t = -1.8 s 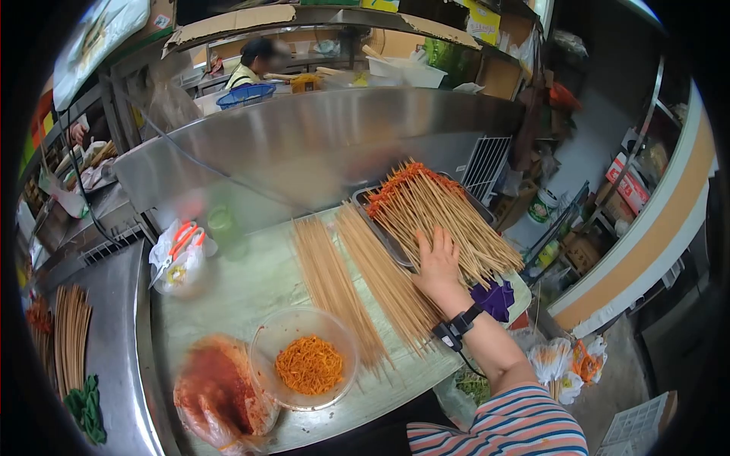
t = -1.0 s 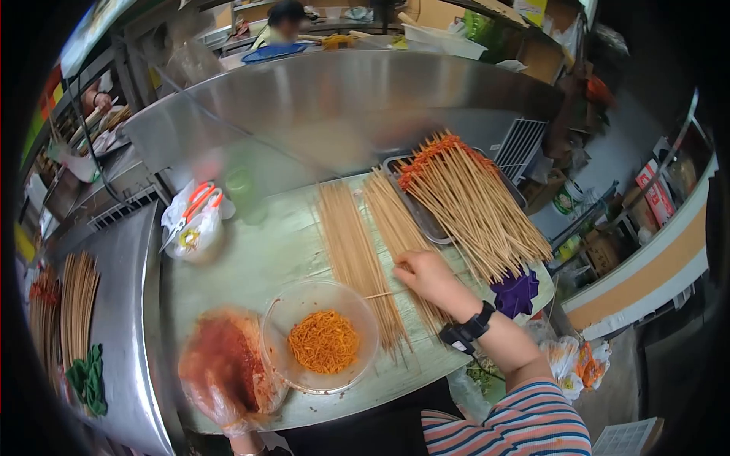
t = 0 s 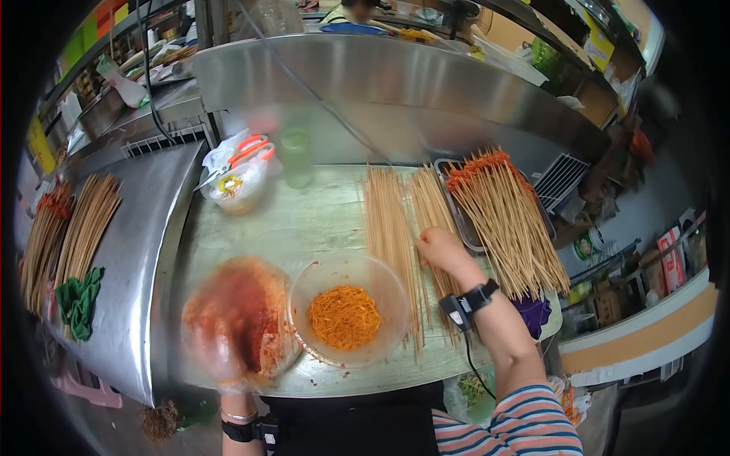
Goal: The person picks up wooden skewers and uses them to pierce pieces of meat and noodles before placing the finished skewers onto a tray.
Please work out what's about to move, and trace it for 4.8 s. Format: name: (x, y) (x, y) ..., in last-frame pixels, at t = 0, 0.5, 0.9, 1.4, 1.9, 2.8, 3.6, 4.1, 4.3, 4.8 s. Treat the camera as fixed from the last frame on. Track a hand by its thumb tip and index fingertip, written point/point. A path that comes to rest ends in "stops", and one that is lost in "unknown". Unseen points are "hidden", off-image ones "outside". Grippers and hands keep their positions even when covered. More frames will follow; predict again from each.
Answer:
pair of wooden skewers: (420, 251) (437, 238) (427, 303) (458, 263) (406, 282) (390, 302) (391, 302) (401, 303) (404, 300) (465, 297)
piece of red marinated meat: hidden hidden hidden hidden hidden hidden (224, 332) (214, 321) (218, 320) (237, 323)
left hand: (221, 323)/(212, 307) (224, 323)/(215, 307) (198, 320)/(193, 304) (214, 320)/(207, 305) (207, 320)/(199, 305) (229, 339)/(224, 332) (225, 332)/(217, 329) (206, 311)/(207, 306) (210, 314)/(212, 305) (239, 321)/(229, 304)
right hand: (417, 242)/(424, 251) (429, 230)/(430, 239) (428, 276)/(424, 288) (477, 241)/(462, 250) (448, 261)/(429, 265) (421, 278)/(394, 290) (419, 280)/(392, 292) (417, 281)/(391, 291) (432, 279)/(400, 289) (423, 284)/(405, 302)

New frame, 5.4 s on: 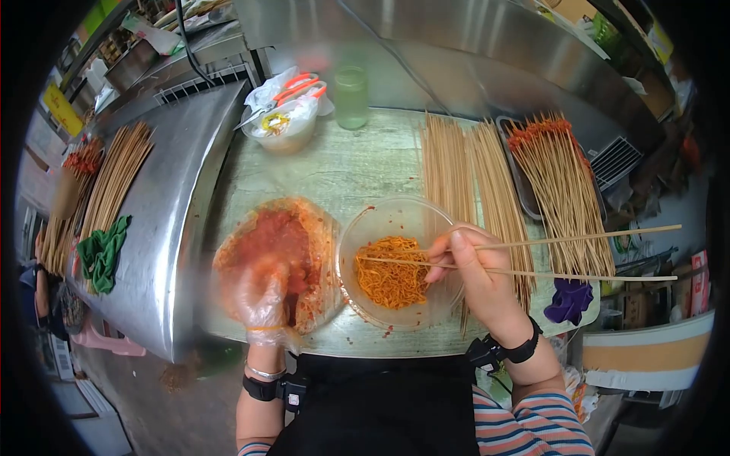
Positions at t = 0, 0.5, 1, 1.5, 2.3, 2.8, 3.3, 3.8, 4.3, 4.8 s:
pair of wooden skewers: (513, 259) (521, 248) (520, 246) (523, 236) (494, 309) (494, 273) (487, 274) (477, 266) (479, 261) (481, 253)
piece of red marinated meat: (285, 276) (291, 278) (295, 277) (293, 279) (313, 306) (314, 302) (323, 305) (327, 313) (322, 309) (318, 304)
small clump of orange noodles: hidden hidden (379, 253) (378, 237) (322, 291) (324, 283) (328, 284) (329, 291) (334, 288) (325, 285)
left hand: (281, 268)/(279, 258) (278, 265)/(281, 259) (276, 267)/(277, 258) (271, 266)/(280, 258) (319, 305)/(309, 274) (303, 294)/(301, 279) (312, 296)/(309, 274) (321, 308)/(323, 284) (319, 304)/(317, 294) (321, 304)/(321, 280)
right hand: (456, 235)/(436, 256) (489, 227)/(463, 247) (486, 224)/(460, 243) (538, 213)/(506, 227) (481, 288)/(440, 306) (500, 245)/(463, 268) (513, 244)/(474, 268) (489, 236)/(455, 262) (512, 224)/(480, 248) (501, 217)/(471, 242)

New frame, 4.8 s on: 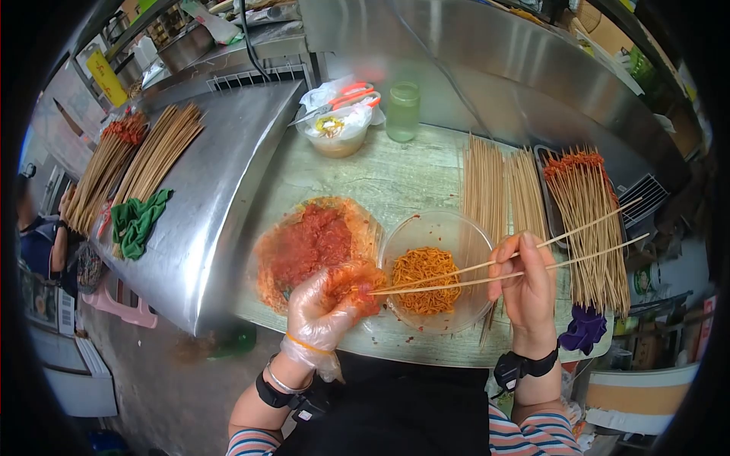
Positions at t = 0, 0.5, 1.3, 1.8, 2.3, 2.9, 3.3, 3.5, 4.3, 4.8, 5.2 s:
pair of wooden skewers: (513, 266) (515, 259) (485, 335) (445, 345) (428, 354) (423, 379) (510, 300) (575, 233) hidden hidden hidden
pair of wooden skewers: hidden hidden hidden hidden hidden hidden hidden hidden hidden (519, 232) (526, 189)
piece of red marinated meat: (360, 296) (364, 292) (340, 264) (331, 262) (327, 267) (340, 277) (413, 250) (525, 134) hidden hidden hidden
small clump of orange noodles: (365, 282) (376, 284) (341, 246) (336, 248) (330, 253) hidden hidden hidden hidden hidden hidden
left hand: (363, 297)/(366, 274) (351, 279)/(369, 271) (311, 260)/(322, 239) (311, 264)/(321, 242) (307, 267)/(318, 246) (319, 268)/(324, 250) (276, 245)/(276, 214) (282, 253)/(272, 225) (298, 253)/(290, 230) stops
right hand: (534, 235)/(506, 255) (525, 232)/(496, 254) (488, 344)/(459, 325) (421, 345)/(417, 330) (381, 330)/(378, 318) (375, 339)/(373, 324) (496, 294)/(485, 285) (586, 244)/(577, 231) (503, 223)/(512, 218) (519, 225)/(518, 231) (526, 176)/(526, 183)

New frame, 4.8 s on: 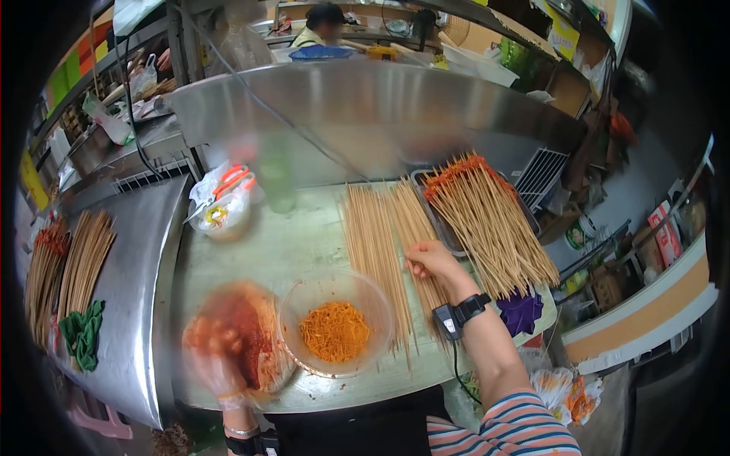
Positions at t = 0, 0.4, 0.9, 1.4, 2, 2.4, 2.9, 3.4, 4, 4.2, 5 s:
pair of wooden skewers: (408, 260) (402, 220) (389, 266) (408, 309) (413, 331) (422, 330) (413, 331) (410, 328) (417, 328) (415, 328) (433, 285)
piece of red marinated meat: hidden hidden hidden hidden (233, 307) (235, 305) (186, 337) (194, 331) (205, 341) (210, 341) (241, 346)
left hand: (213, 338)/(203, 322) (212, 339)/(201, 324) (196, 340)/(192, 324) (192, 351)/(188, 344) (233, 315)/(231, 309) (233, 313)/(232, 309) (192, 341)/(186, 342) (201, 342)/(196, 333) (214, 341)/(206, 334) (211, 339)/(207, 331) (229, 343)/(232, 336)
right hand: (407, 254)/(408, 260) (399, 209)/(400, 215) (400, 246)/(395, 248) (378, 304)/(375, 320) (360, 323)/(357, 329) (362, 323)/(360, 329) (363, 321)/(360, 331) (362, 320)/(359, 330) (361, 321)/(359, 330) (360, 321)/(358, 331) (369, 290)/(360, 306)

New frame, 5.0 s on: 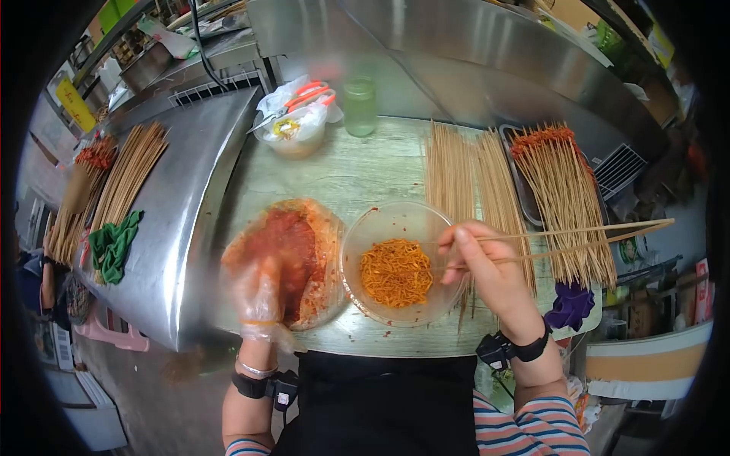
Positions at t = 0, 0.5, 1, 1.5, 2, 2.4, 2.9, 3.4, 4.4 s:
pair of wooden skewers: (530, 245) (504, 247) (542, 248) (536, 243) (530, 245) (497, 281) (488, 250) (482, 248) (494, 295)
piece of red marinated meat: (290, 271) (298, 284) (306, 291) (305, 292) (330, 292) (323, 289) (327, 293) (333, 296) (307, 274)
small clump of orange noodles: hidden hidden hidden (405, 252) (365, 267) (326, 287) (332, 281) (338, 285) (313, 264)
left hand: (276, 265)/(281, 259) (283, 271)/(287, 264) (286, 279)/(291, 270) (281, 273)/(293, 266) (302, 268)/(331, 264) (338, 299)/(333, 269) (318, 291)/(327, 277) (331, 297)/(338, 275) (288, 268)/(295, 245)
right hand: (462, 233)/(444, 249) (476, 224)/(451, 244) (510, 226)/(486, 242) (514, 218)/(489, 237) (540, 213)/(504, 237) (498, 249)/(460, 272) (518, 219)/(488, 236) (497, 215)/(473, 236) (507, 273)/(462, 277)

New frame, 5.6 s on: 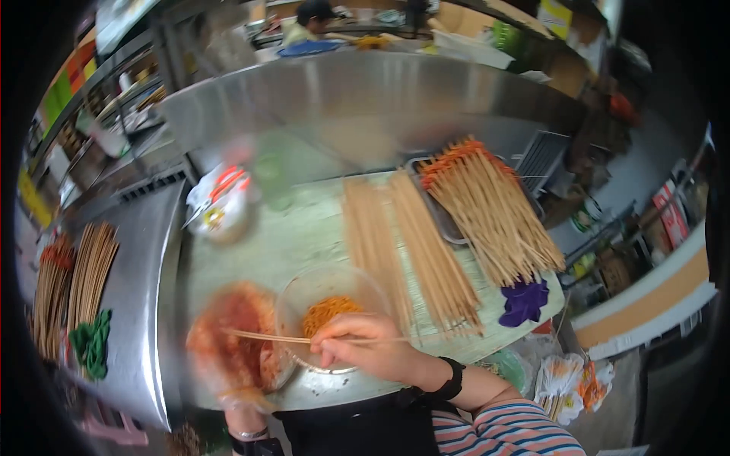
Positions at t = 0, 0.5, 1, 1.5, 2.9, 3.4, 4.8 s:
pair of wooden skewers: (325, 340) (478, 205) hidden hidden hidden hidden hidden
pair of wooden skewers: hidden hidden hidden (399, 257) (388, 283) (390, 280) (397, 279)
piece of red marinated meat: (230, 332) (448, 160) hidden hidden hidden hidden hidden
piece of red marinated meat: hidden hidden hidden hidden (240, 364) (196, 343) (200, 335)
left hand: (212, 335)/(211, 314) (215, 348)/(200, 332) (218, 346)/(209, 333) (223, 346)/(219, 334) (249, 367)/(239, 366) (193, 347)/(191, 343) (206, 336)/(205, 338)
right hand: (327, 351)/(318, 342) (487, 201)/(478, 194) (398, 242)/(402, 240) (395, 251)/(397, 255) (341, 299)/(345, 315) stops

